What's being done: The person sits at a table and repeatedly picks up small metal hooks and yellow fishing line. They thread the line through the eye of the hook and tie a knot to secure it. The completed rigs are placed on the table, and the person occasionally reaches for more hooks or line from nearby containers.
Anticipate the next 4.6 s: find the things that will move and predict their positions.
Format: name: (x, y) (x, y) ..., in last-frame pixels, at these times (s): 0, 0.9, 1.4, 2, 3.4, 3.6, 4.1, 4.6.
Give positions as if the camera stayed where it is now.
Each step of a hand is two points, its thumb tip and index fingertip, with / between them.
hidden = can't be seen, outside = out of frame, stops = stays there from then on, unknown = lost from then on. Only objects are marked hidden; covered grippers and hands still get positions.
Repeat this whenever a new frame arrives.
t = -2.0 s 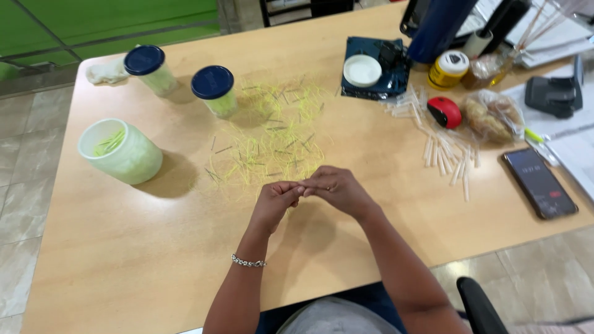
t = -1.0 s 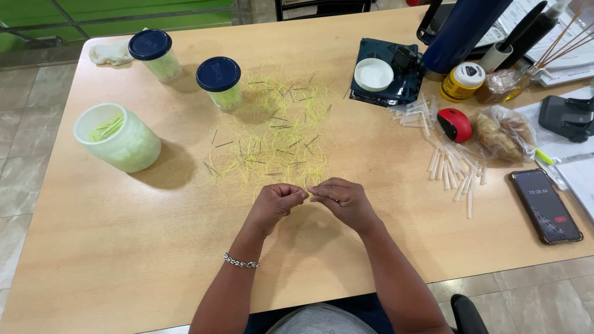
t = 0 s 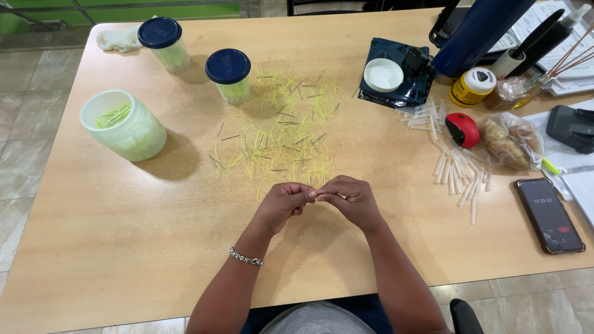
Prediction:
yellow fishing line strand: (315, 195) (318, 192) (321, 186) (319, 178) (303, 186) (309, 184) (307, 178) (309, 185)
left hand: (317, 194)/(316, 194) (319, 193)/(318, 194) (317, 189)/(321, 185) (305, 182)/(308, 174) (267, 175)/(264, 152) (298, 206)/(308, 182) (295, 179)/(300, 176) (301, 190)/(303, 189)
right hand: (317, 197)/(317, 193) (321, 191)/(321, 190) (323, 186)/(324, 183) (336, 180)/(332, 177) (306, 196)/(304, 196) (317, 195)/(309, 194) (313, 186)/(313, 176) (311, 188)/(308, 173)

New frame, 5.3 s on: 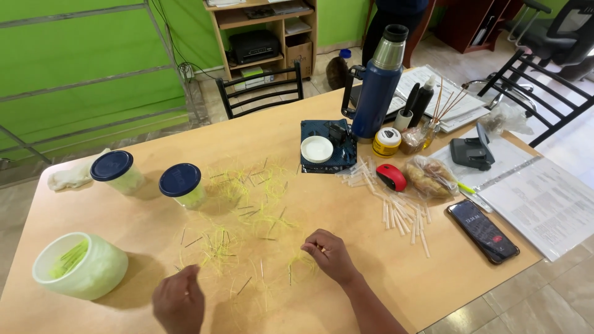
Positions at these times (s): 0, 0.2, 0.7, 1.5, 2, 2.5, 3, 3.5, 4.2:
yellow fishing line strand: (255, 258) (248, 258) (225, 257) (286, 258) (280, 239) (293, 233) (288, 229) (372, 252) (283, 244)
left hand: (196, 269)/(196, 269) (164, 273)/(168, 275) (93, 299)/(88, 295) (281, 267)/(282, 263) (227, 255)/(227, 251) (217, 266)/(214, 265) (201, 257)/(202, 259) (170, 257)/(159, 246) (259, 263)/(263, 262)
right hand: (303, 245)/(307, 252) (311, 238)/(314, 245) (340, 219)/(341, 228) (296, 259)/(303, 248) (343, 226)/(343, 222) (381, 201)/(382, 200) (383, 197)/(384, 195) (428, 188)/(439, 189) (309, 233)/(304, 233)

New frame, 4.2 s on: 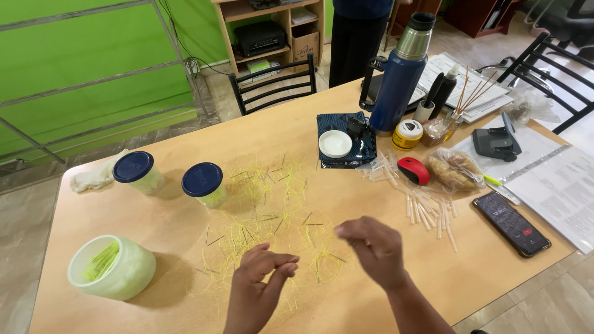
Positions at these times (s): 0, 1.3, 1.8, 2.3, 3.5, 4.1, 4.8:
yellow fishing line strand: (317, 245) (335, 213) (315, 210) (327, 227) (318, 193) (353, 202) (308, 265)
left hand: (294, 264)/(297, 263) (228, 240)/(237, 234) (189, 241)/(194, 241) (148, 264)/(154, 262) (323, 230)/(301, 182) (290, 248)/(297, 249) (298, 272)/(303, 268)
right hand: (343, 233)/(339, 233) (436, 189)/(440, 188) (435, 182)/(439, 180) (499, 187)/(507, 190) (320, 190)/(323, 184) (409, 155)/(414, 155) (315, 262)/(311, 237)

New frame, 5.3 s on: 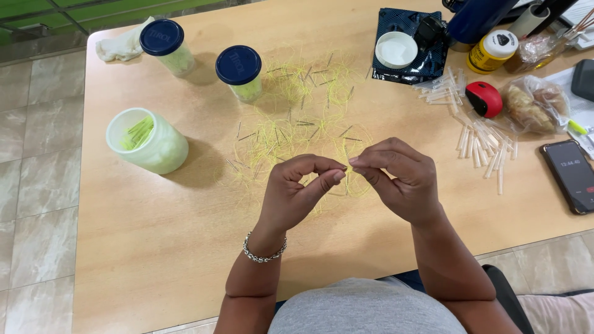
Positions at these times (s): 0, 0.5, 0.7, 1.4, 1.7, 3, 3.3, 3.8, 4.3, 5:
yellow fishing line strand: (348, 167) (346, 165) (346, 161) (346, 163) (342, 165) (361, 182) (362, 183) (365, 160) (321, 149) (345, 178)
left hand: (344, 174)/(344, 168) (334, 167)/(332, 160) (334, 168)/(334, 162) (333, 164)/(331, 161) (340, 166)/(340, 163) (357, 190)/(355, 197) (342, 203)/(334, 209) (252, 209)/(260, 216) (115, 173)/(144, 170) (342, 182)/(348, 176)
right hand: (352, 165)/(354, 163) (359, 166)/(359, 164) (359, 157)/(358, 157) (360, 156)/(358, 158) (349, 161)/(348, 163) (371, 164)/(390, 162) (405, 158)/(413, 145) (476, 114)/(480, 109) (503, 121)/(522, 120) (353, 178)/(348, 178)

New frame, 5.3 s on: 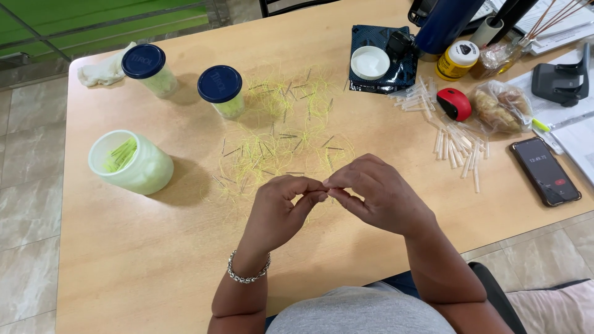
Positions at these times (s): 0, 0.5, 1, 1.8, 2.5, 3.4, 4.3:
yellow fishing line strand: (326, 188) (333, 189) (338, 188) (316, 181) (336, 176) (271, 148) (324, 172)
left hand: (325, 192)/(328, 192) (330, 206)/(343, 196) (324, 196)/(335, 192) (320, 191)/(317, 170) (317, 173)/(335, 158) (270, 155)/(267, 135) (323, 192)/(331, 167)
right hand: (333, 190)/(328, 186) (344, 181)/(338, 182) (346, 187)/(345, 180) (327, 185)/(324, 184) (359, 176)/(355, 181) (528, 133)/(523, 110) (329, 166)/(325, 157)

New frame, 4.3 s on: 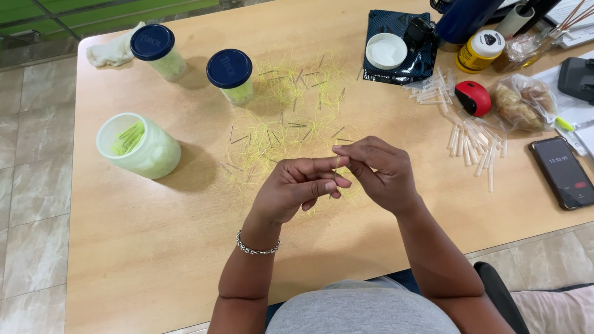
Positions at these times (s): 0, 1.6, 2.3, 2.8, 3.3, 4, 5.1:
yellow fishing line strand: (336, 165) (301, 137) (332, 151) (336, 155) (345, 183) (326, 166) (349, 157)
left hand: (334, 187)/(343, 160) (307, 149)/(303, 123) (328, 164)/(329, 144) (331, 167)/(334, 157) (340, 203)/(350, 179) (331, 186)/(331, 151) (334, 171)/(352, 157)

